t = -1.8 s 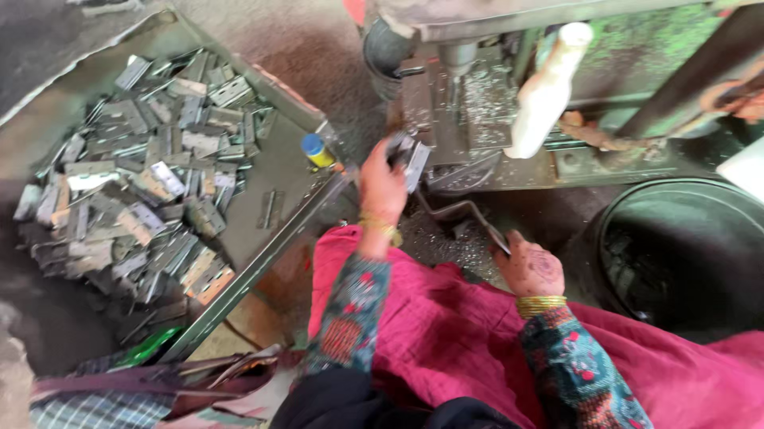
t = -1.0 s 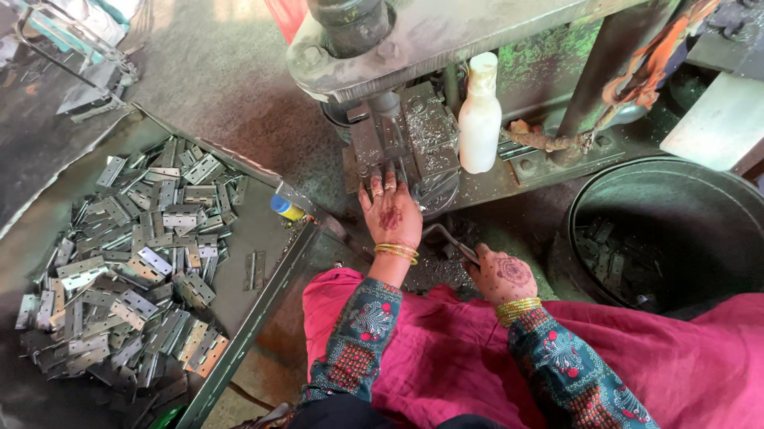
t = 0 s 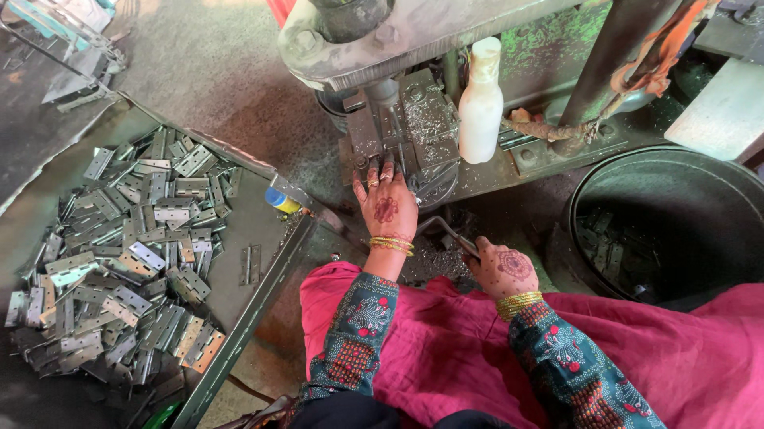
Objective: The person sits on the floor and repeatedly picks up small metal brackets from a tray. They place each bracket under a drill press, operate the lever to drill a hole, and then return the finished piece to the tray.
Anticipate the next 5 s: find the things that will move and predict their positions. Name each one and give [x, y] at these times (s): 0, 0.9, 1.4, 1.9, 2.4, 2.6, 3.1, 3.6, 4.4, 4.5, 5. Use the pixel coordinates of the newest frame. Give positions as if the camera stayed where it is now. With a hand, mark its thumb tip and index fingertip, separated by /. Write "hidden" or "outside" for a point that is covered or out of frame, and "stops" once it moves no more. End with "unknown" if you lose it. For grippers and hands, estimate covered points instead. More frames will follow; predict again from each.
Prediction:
silver metal hinge: [394, 161] [394, 161] [393, 160] [392, 159] [393, 160] [392, 160] [389, 154] [390, 146] [384, 135] [387, 129] hidden
left hand: [402, 189]/[398, 175] [401, 188]/[399, 176] [400, 187]/[398, 175] [401, 187]/[398, 175] [400, 186]/[398, 173] [400, 186]/[398, 173] [395, 171]/[394, 165] [396, 164]/[393, 160] [389, 153]/[386, 139] stops

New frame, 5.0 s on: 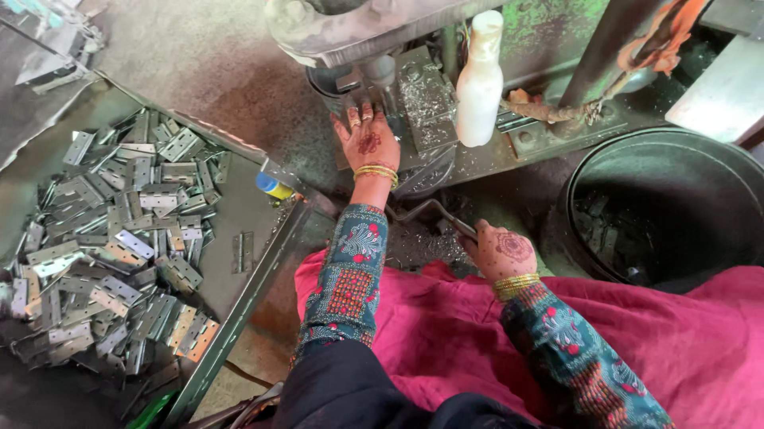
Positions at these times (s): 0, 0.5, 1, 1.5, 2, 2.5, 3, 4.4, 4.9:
dark steel hinge: hidden hidden hidden [393, 153] [396, 132] [391, 133] [391, 137] [389, 119] [386, 118]
left hand: [382, 125]/[378, 107] [389, 134]/[378, 109] [402, 181]/[383, 149] [397, 168]/[384, 145] [394, 142]/[394, 116] [398, 157]/[385, 133] [399, 159]/[389, 134] [388, 146]/[386, 135] [388, 147]/[382, 128]
right hand: [466, 247]/[481, 243] [464, 240]/[480, 232] [459, 230]/[473, 221] [458, 231]/[472, 221] [456, 232]/[472, 224] [460, 233]/[474, 224] [460, 233]/[472, 224] [460, 245]/[475, 244] [458, 229]/[474, 223]

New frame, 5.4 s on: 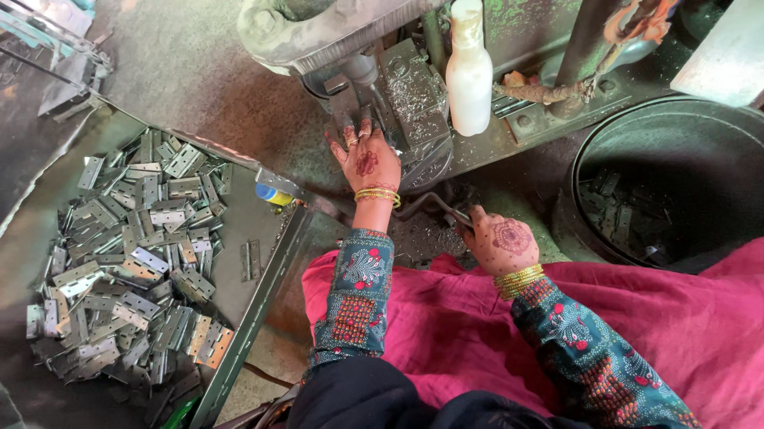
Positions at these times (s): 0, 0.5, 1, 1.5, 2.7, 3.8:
dark steel hinge: [377, 120] [375, 113] [368, 90] hidden hidden hidden
flat grey metal hinge: [250, 260] [250, 260] [250, 260] [250, 260] [248, 244] [355, 158]
left hand: [382, 146]/[376, 133] [379, 139]/[374, 125] [373, 118]/[366, 99] [305, 206]/[294, 184] [265, 244]/[246, 252] [365, 165]/[359, 146]
right hand: [461, 230]/[476, 217] [465, 242]/[481, 238] [463, 234]/[480, 232] [464, 236]/[478, 222] [469, 235]/[482, 219] [467, 238]/[478, 225]

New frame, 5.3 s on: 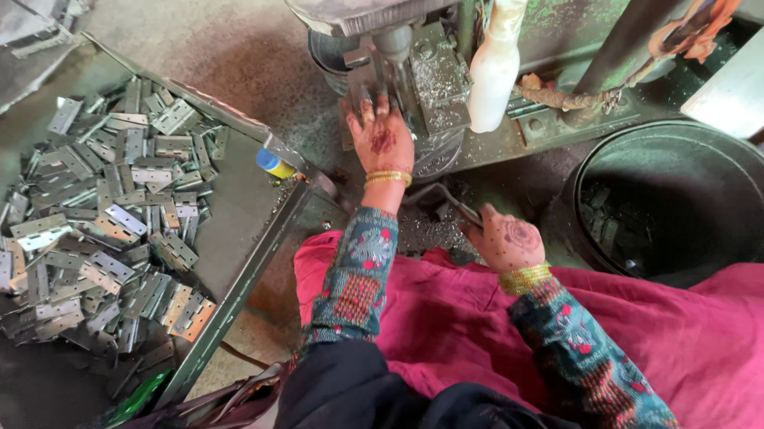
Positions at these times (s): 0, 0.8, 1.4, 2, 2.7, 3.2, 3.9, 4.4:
flat grey metal hinge: [395, 107] [396, 98] [400, 95] [398, 86] [398, 74] [394, 74] hidden hidden
left hand: [395, 116]/[394, 108] [395, 117]/[392, 101] [397, 123]/[393, 105] [392, 115]/[388, 96] [389, 96]/[387, 74] [391, 107]/[386, 80] [403, 169]/[390, 137] [392, 142]/[381, 118]
right hand: [469, 231]/[489, 224] [470, 237]/[486, 232] [471, 237]/[490, 231] [466, 234]/[488, 232] [466, 232]/[484, 229] [471, 236]/[485, 233] [462, 222]/[478, 210] [463, 223]/[476, 215]

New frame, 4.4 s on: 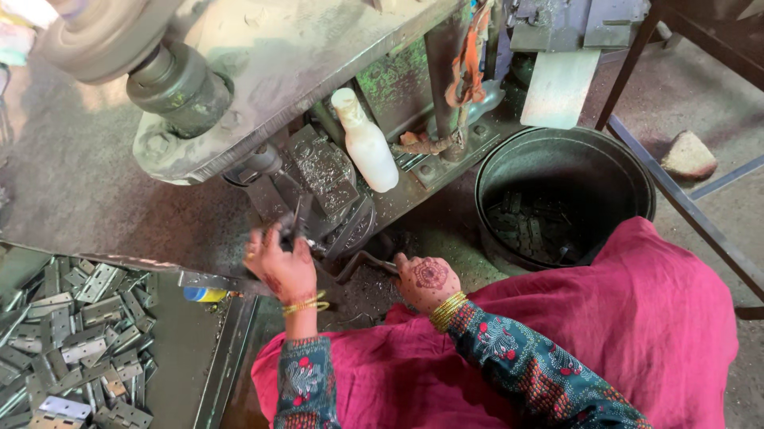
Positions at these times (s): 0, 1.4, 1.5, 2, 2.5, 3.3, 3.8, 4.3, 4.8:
bent metal drill press lever: [362, 256] [360, 261] [359, 261] [371, 262] [373, 261] [373, 259] [341, 277] [342, 272] [348, 272]
left hand: [302, 239]/[284, 224] [312, 230]/[300, 219] [304, 224]/[303, 219] [304, 221]/[300, 212] [299, 209]/[294, 200] [300, 223]/[281, 201] [166, 372]/[122, 375] [161, 402]/[96, 427] [184, 427]/outside
right hand: [396, 280]/[405, 268] [395, 287]/[406, 274] [392, 288]/[405, 274] [403, 290]/[418, 283] [406, 289]/[418, 277] [411, 287]/[424, 277] [376, 291]/[388, 280] [382, 289]/[394, 278] [384, 288]/[399, 277]

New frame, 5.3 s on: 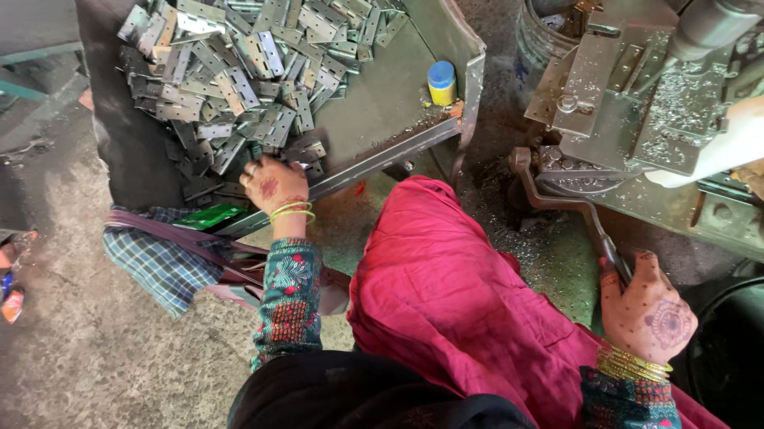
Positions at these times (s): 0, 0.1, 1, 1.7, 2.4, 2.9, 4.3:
bent metal drill press lever: [587, 209] [589, 208] [591, 213] [610, 216] [612, 220] [611, 216] [582, 227]
small dark metal hinge: hidden hidden [355, 139] [591, 133] [598, 115] [606, 126] [619, 102]
left hand: [295, 165]/[262, 161] [308, 165]/[281, 163] [352, 150]/[345, 130] [568, 151]/[597, 122] [560, 147]/[617, 115] [590, 164]/[605, 124] [604, 112]/[606, 98]
right hand: [606, 263]/[634, 268] [606, 262]/[636, 267] [607, 265]/[628, 265] [622, 269]/[645, 268] [623, 268]/[645, 270] [619, 268]/[641, 268] [582, 279]/[601, 292]

